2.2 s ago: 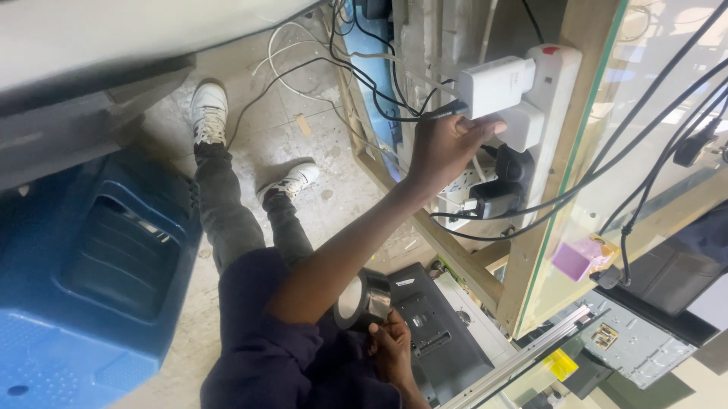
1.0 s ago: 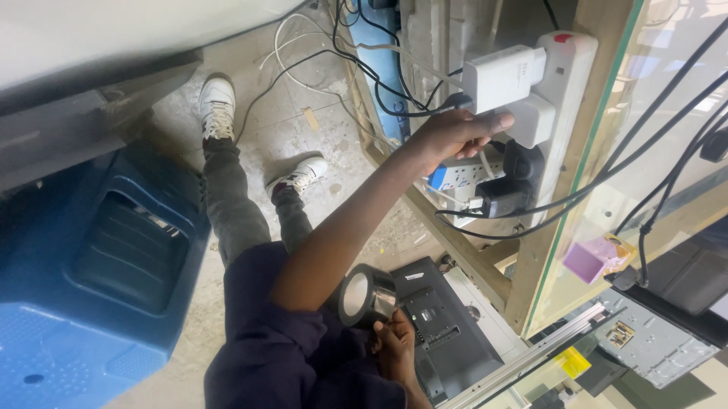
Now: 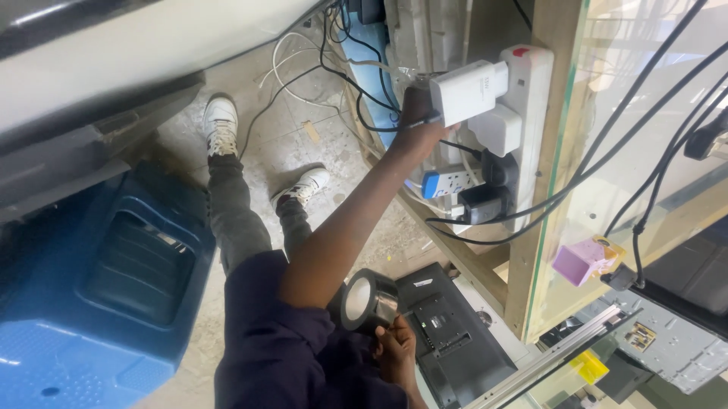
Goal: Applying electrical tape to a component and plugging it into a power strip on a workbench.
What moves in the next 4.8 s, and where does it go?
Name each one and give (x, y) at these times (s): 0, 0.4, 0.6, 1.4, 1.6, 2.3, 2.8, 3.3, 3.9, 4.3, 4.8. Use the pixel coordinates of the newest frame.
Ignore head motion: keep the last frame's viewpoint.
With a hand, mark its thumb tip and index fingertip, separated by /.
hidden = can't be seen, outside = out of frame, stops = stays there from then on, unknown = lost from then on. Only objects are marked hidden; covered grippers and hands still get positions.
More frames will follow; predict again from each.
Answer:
black tape roll: (370, 301) (373, 299) (368, 300) (372, 302) (368, 304) (374, 285) (355, 295) (322, 302) (306, 300) (310, 294) (312, 292)
crumpled scrap of clear tape: (409, 77) (365, 50) (392, 98) (332, 77) (351, 81) hidden hidden hidden hidden hidden hidden
left hand: (459, 115)/(456, 94) (398, 45)/(402, 44) (431, 91)/(434, 65) (372, 79)/(380, 80) (402, 130)/(394, 102) (359, 193)/(362, 186) (99, 395)/(124, 381) outside outside outside outside
right hand: (377, 329)/(375, 312) (381, 330)/(382, 314) (377, 325)/(377, 309) (379, 331)/(379, 313) (376, 331)/(374, 313) (388, 304)/(387, 291) (367, 319)/(363, 282) (337, 326)/(336, 294) (316, 327)/(321, 286) (324, 317)/(324, 286) (327, 313)/(325, 285)

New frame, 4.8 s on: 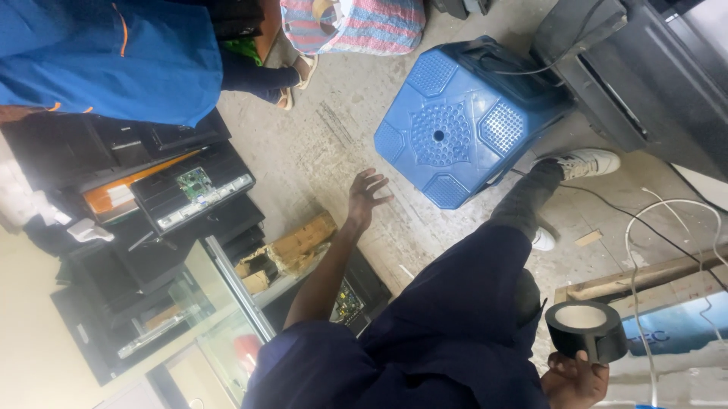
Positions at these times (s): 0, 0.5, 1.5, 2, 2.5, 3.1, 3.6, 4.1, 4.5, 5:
black tape roll: (586, 331) (587, 331) (590, 331) (588, 327) (585, 332) outside outside outside outside outside
crumpled scrap of clear tape: hidden hidden (311, 114) (233, 14) hidden hidden hidden hidden hidden hidden
left hand: (367, 175)/(373, 170) (358, 169)/(362, 190) (320, 113)/(313, 107) (247, 15)/(249, 7) (243, 6)/outside outside outside outside outside outside
right hand: (578, 351)/(592, 340) (580, 352)/(593, 341) (584, 350)/(597, 340) (583, 348)/(592, 341) (578, 351)/(587, 350) outside outside outside outside outside

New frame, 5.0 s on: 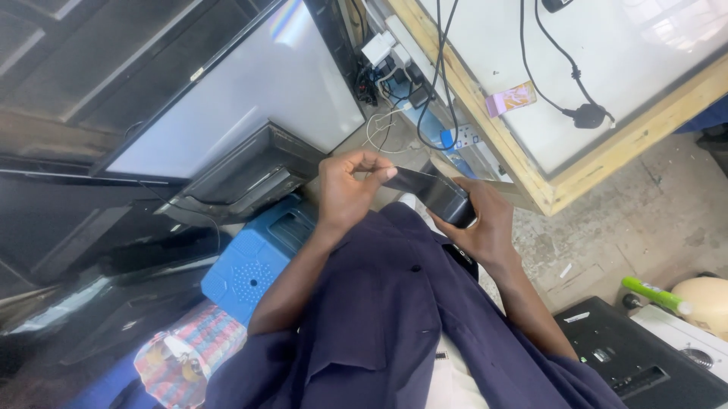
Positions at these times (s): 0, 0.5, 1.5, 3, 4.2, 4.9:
black tape roll: (448, 195) (446, 196) (421, 80) (419, 70) (456, 77) (529, 145)
left hand: (394, 171)/(393, 169) (374, 156)/(373, 154) (387, 78)/(388, 81) (390, 76)/(393, 76) (302, 65)/(302, 68) (407, 73)/(406, 71)
right hand: (428, 213)/(450, 178) (437, 215)/(449, 180) (401, 97)/(391, 65) (411, 90)/(393, 63) (469, 128)/(470, 79) (499, 179)/(520, 143)

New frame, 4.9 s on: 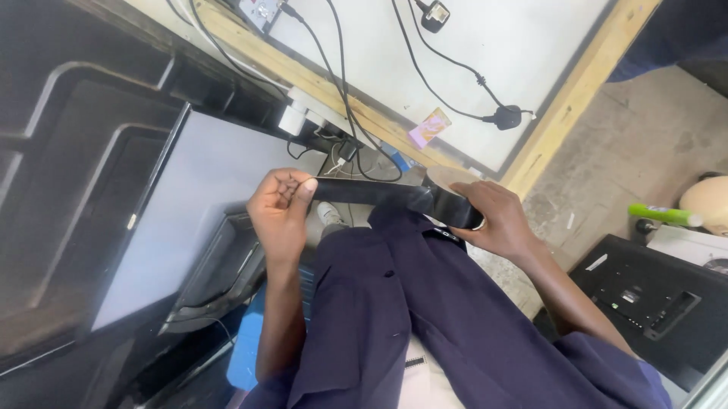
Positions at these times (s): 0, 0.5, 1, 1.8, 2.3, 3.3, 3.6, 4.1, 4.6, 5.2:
black tape roll: (454, 198) (449, 191) (441, 198) (411, 234) (382, 234) (372, 124) (369, 117) (359, 119) (356, 118) (306, 153)
left hand: (310, 180)/(308, 181) (314, 237)/(312, 246) (279, 212)/(275, 214) (326, 233)/(328, 238) (244, 266)/(251, 271) (326, 142)/(329, 143) (334, 124)/(333, 123) (329, 121)/(328, 122) (328, 131)/(328, 132) (194, 241)/(199, 248)
right hand: (444, 226)/(449, 188) (437, 219)/(443, 185) (428, 219)/(437, 184) (391, 216)/(369, 211) (375, 231)/(361, 210) (334, 166)/(337, 136) (318, 163)/(321, 134) (309, 163)/(312, 134) (308, 160)/(309, 132) (357, 162)/(368, 136)

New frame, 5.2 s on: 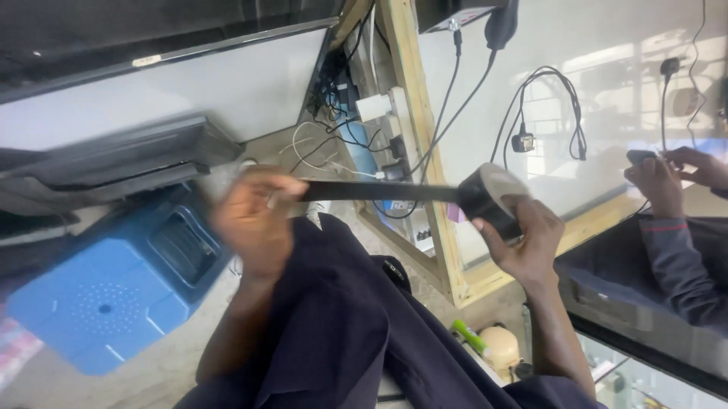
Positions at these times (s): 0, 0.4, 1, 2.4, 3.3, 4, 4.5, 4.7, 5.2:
black tape roll: (494, 201) (521, 231) (561, 263) (671, 301) (643, 303) (633, 314) (636, 316) (638, 323) (650, 328)
left hand: (325, 186)/(315, 194) (306, 177)/(294, 176) (457, 231)/(461, 199) (459, 202)/(445, 178) (568, 279)/(564, 273) (573, 278)/(568, 283) (573, 277)/(573, 284) (568, 302)/(564, 294) (546, 279)/(533, 274)
right hand: (475, 219)/(496, 208) (477, 241)/(507, 225) (497, 277)/(521, 255) (565, 296)/(596, 298) (561, 289)/(583, 276) (563, 286)/(581, 277) (557, 288)/(579, 278) (558, 297)/(578, 287) (594, 316)/(614, 305)

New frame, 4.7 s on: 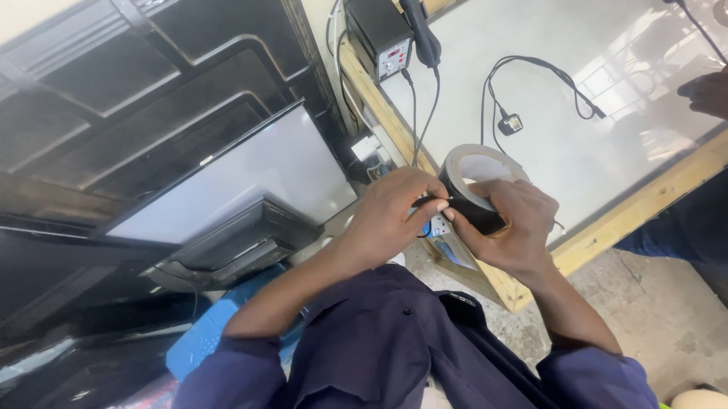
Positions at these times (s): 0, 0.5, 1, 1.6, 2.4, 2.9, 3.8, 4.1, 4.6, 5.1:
black tape roll: (482, 187) (504, 190) (634, 135) (614, 175) (611, 181) stops
strip of black tape: hidden (401, 228) (267, 233) (298, 243) (352, 196) (404, 229) (396, 272) (402, 278) (411, 293) (423, 301)
black plug adapter: hidden hidden (397, 190) (397, 190) (397, 190) (397, 190) (411, 202) (375, 208) (423, 192) (456, 194)
left hand: (446, 201)/(444, 198) (405, 183)/(398, 185) (221, 186)/(215, 189) (259, 202)/(260, 192) (295, 171)/(305, 171) (284, 193)/(284, 191) (412, 218)/(400, 199) (377, 220)/(367, 204) (426, 205)/(412, 186) (464, 207)/(446, 195)
right hand: (449, 205)/(470, 192) (484, 209)/(515, 198) (614, 147)/(644, 143) (584, 176)/(604, 179) (391, 222)/(393, 224) (433, 242)/(438, 242) (414, 280)/(418, 285) (420, 284)/(426, 289) (424, 292)/(430, 298) (432, 298)/(439, 306)

